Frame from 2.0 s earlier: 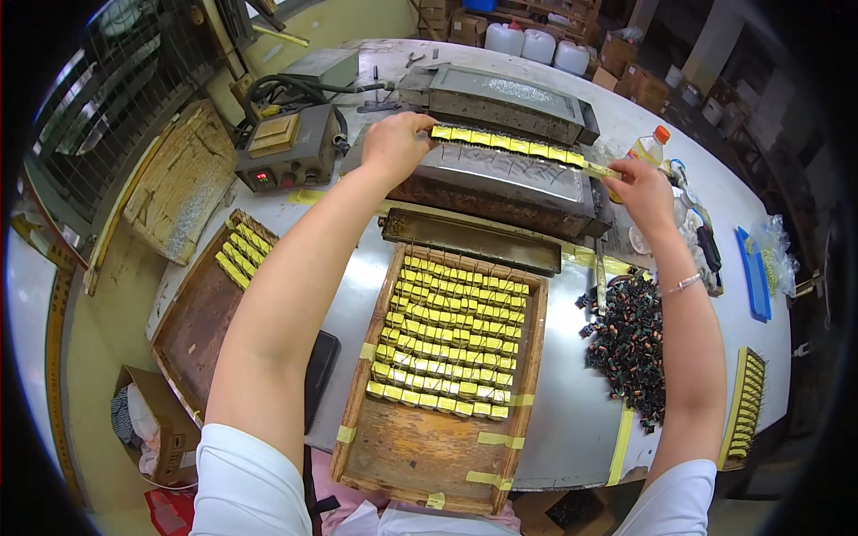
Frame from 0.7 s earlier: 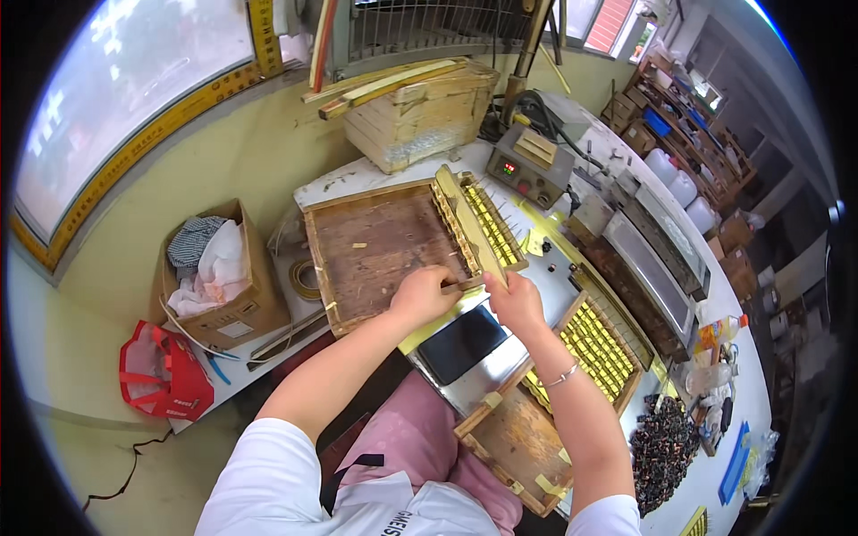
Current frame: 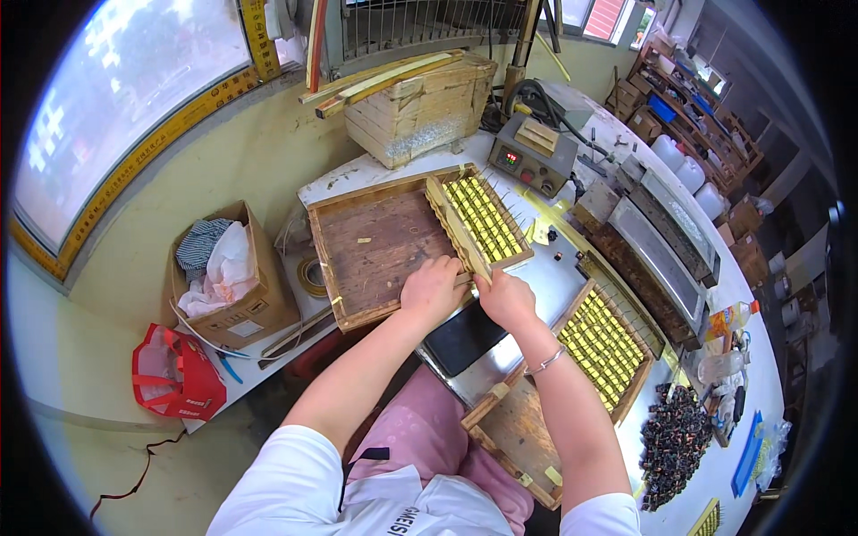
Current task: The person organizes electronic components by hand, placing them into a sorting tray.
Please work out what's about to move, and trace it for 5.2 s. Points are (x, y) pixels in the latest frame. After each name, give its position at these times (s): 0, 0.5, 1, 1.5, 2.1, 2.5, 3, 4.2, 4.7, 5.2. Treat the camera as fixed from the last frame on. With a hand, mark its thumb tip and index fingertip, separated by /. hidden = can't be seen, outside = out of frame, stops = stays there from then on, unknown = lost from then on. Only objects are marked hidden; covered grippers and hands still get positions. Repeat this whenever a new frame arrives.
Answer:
long flat yellow-taped holder stick: (459, 230) (520, 313) (602, 421) (610, 410) (602, 448) (611, 462) (608, 458) stops
row of yellow components: (561, 395) (561, 395) (561, 395) (562, 406) (544, 436) (538, 445) (534, 443) (540, 446) (539, 446) (533, 441)
left hand: (465, 287)/(455, 275) (484, 302)/(474, 291) (521, 308)/(514, 290) (533, 311)/(524, 298) (555, 332)/(551, 327) (602, 437)/(608, 419) (595, 420)/(590, 415) (617, 449)/(621, 441) (615, 439)/(615, 431) (592, 410)/(593, 401)
right hand: (478, 277)/(493, 286) (536, 369)/(552, 376) (624, 461)/(637, 463) (633, 442)/(644, 446) (625, 476)/(636, 480) (623, 488)/(636, 482) (626, 477)/(639, 468) stops

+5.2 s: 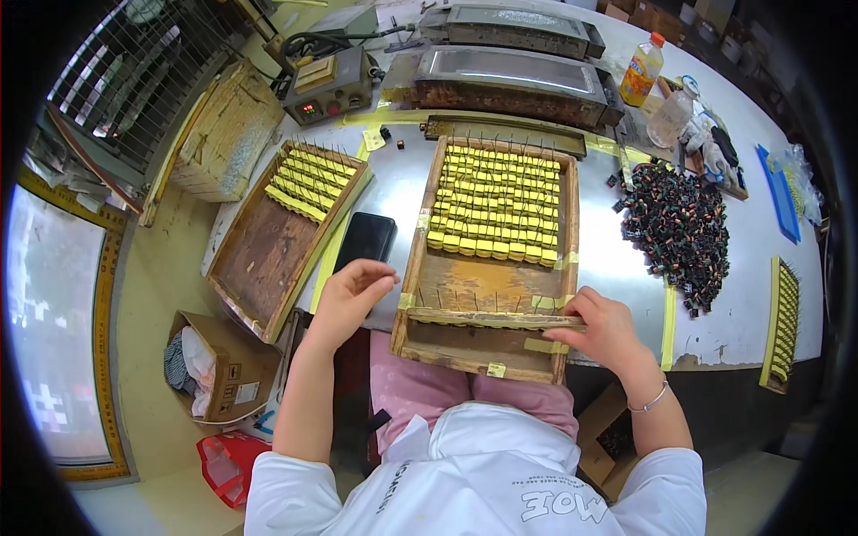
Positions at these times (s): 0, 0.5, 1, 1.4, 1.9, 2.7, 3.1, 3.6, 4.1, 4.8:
long flat yellow-taped holder stick: (493, 319) (486, 309) (483, 312) (475, 311) (467, 292) (461, 289) (476, 264) (423, 232) (399, 128) (441, 104)
row of yellow components: (483, 326) (475, 328) (474, 332) (467, 331) (458, 316) (452, 310) (464, 283) (416, 234) (396, 137) (439, 110)
left hand: (390, 281)/(391, 270) (393, 314)/(395, 304) (403, 320)/(405, 315) (407, 324)/(405, 306) (418, 319)/(415, 295) (508, 339)/(507, 319) (513, 305)/(510, 281) (482, 257)/(485, 226) (457, 221)/(458, 197) (464, 237)/(472, 224)
right hand: (550, 334)/(570, 312) (550, 326)/(571, 323) (542, 328)/(565, 322) (538, 329)/(563, 322) (532, 321)/(557, 322) (533, 323)/(558, 317) (554, 301)/(579, 279) (472, 246)/(466, 219) (437, 127)/(429, 119) (468, 106)/(465, 97)

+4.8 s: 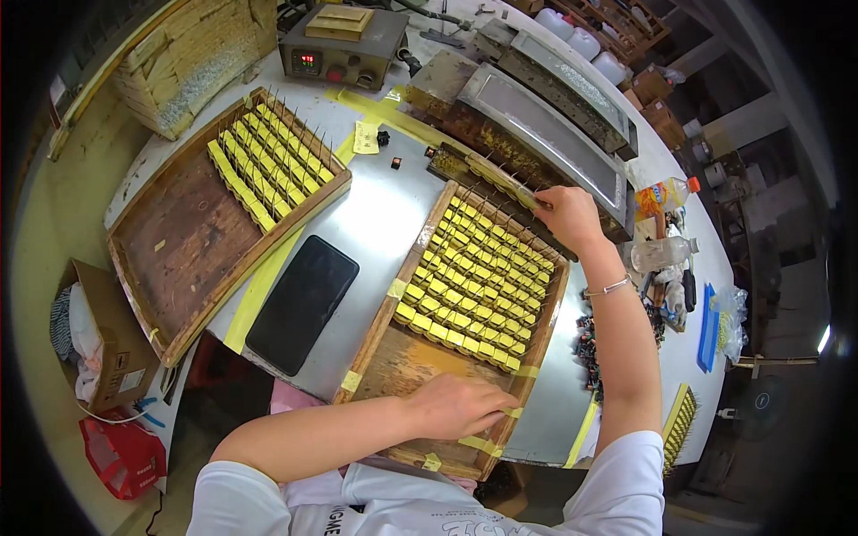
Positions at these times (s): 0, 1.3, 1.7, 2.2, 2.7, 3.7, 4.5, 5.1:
long flat yellow-taped holder stick: (507, 185) (513, 191) (557, 141) (552, 123) (548, 125) (556, 126) (616, 324) (635, 254)
row of yellow components: (499, 190) (506, 196) (550, 148) (546, 130) (542, 132) (550, 133) (605, 306) (634, 226)
left hand: (499, 417)/(511, 403) (498, 422)/(506, 410) (497, 420)/(504, 410) (497, 417)/(503, 408) (496, 414)/(501, 405) (496, 420)/(500, 410) (477, 277)/(520, 312) (578, 221)/(572, 221)
right hand: (539, 211)/(540, 196) (546, 218)/(546, 201) (588, 180)/(590, 160) (584, 156)/(582, 140) (579, 159)/(579, 145) (587, 159)/(591, 144) (634, 337)/(638, 324) (697, 284)/(713, 260)

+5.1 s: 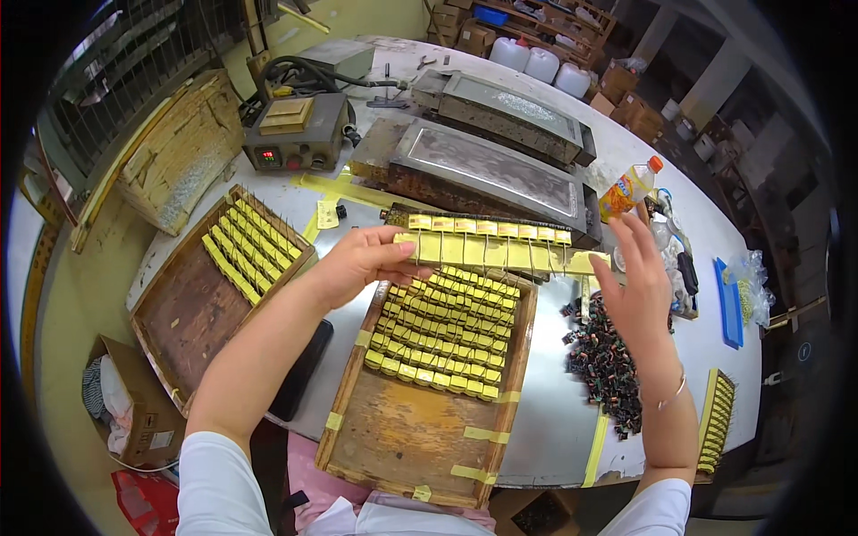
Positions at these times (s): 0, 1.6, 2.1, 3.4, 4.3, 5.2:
long flat yellow-taped holder stick: (499, 253) (521, 157) (377, 310) (135, 331) (264, 443) (443, 413)
row of yellow components: (489, 228) (507, 150) (376, 285) (211, 282) (219, 287) (219, 287)
left hand: (412, 242)/(425, 243) (449, 137)/(446, 124) (272, 257)/(274, 278) (161, 388)/(156, 379) (196, 382)/(190, 373) (239, 375)/(223, 371)
right hand: (597, 260)/(608, 228) (578, 185)/(589, 179) (460, 355)/(476, 356) (158, 368)/(183, 370) (315, 497)/(355, 496) (503, 447)/(522, 442)

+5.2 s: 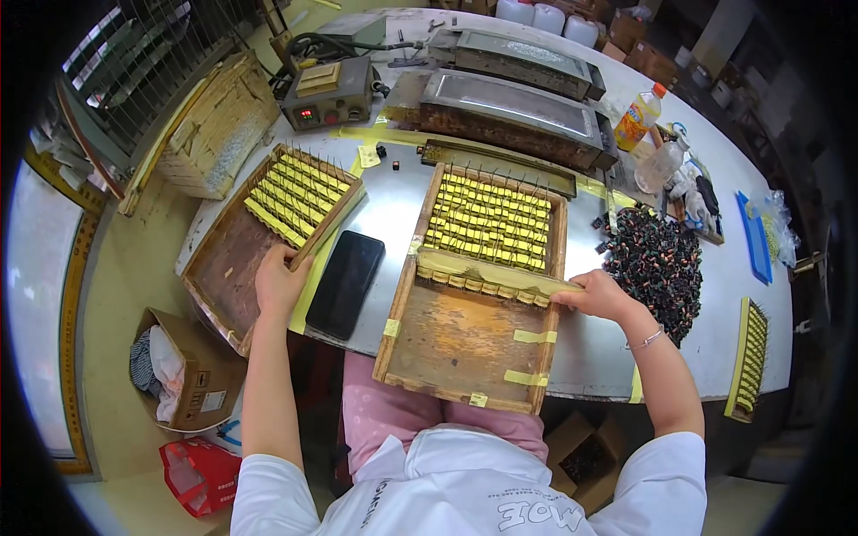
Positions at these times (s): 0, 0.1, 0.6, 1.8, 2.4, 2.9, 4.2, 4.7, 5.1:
long flat yellow-taped holder stick: (496, 275) (498, 277) (486, 314) (510, 354) (518, 348) (515, 346) (490, 351) (487, 354) (476, 348)
row of yellow components: (483, 287) (482, 287) (476, 318) (482, 347) (480, 345) (479, 344) (467, 355) (465, 355) (454, 351)
left hand: (308, 259)/(292, 260) (307, 262)/(291, 260) (399, 323)/(387, 299) (470, 348)/(465, 317) (482, 328)/(485, 319) (473, 309)/(477, 301) (429, 355)/(427, 340) (433, 372)/(432, 345) (448, 366)/(443, 341)
right hand: (554, 300)/(570, 302) (555, 305)/(572, 307) (548, 337)/(569, 335) (555, 372)/(582, 358) (558, 343)/(558, 334) (578, 336)/(584, 334) (555, 373)/(569, 370) (557, 375)/(574, 370) (550, 373)/(571, 368)

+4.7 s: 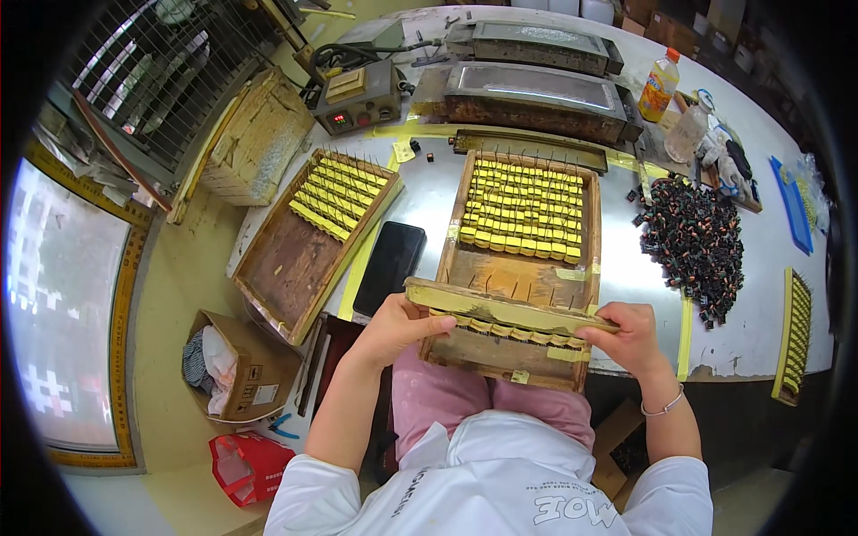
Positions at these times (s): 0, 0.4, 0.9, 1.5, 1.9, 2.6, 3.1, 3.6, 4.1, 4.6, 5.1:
long flat yellow-taped holder stick: (507, 308) (497, 303) (493, 298) (488, 303) (483, 303) (476, 303) (498, 287) (487, 256) (437, 148) (470, 114) (469, 110)
row of yellow components: (504, 330) (494, 324) (490, 318) (485, 321) (479, 321) (472, 320) (492, 300) (482, 253) (436, 155) (467, 120) (468, 117)
left hand: (453, 324)/(454, 301) (470, 321)/(465, 298) (484, 323)/(477, 300) (499, 328)/(492, 307) (515, 334)/(508, 316) (534, 339)/(533, 326) (520, 312)/(514, 296) (525, 279)/(518, 246) (484, 246)/(488, 229) (482, 235)/(488, 227) (485, 238)/(492, 230)
right hand: (580, 331)/(598, 326) (573, 327)/(594, 322) (565, 327)/(588, 317) (558, 328)/(584, 320) (553, 329)/(579, 321) (545, 329)/(570, 320) (568, 316)/(591, 297) (533, 279)/(530, 250) (480, 146)/(475, 138) (498, 115)/(494, 107) (499, 114)/(497, 106)

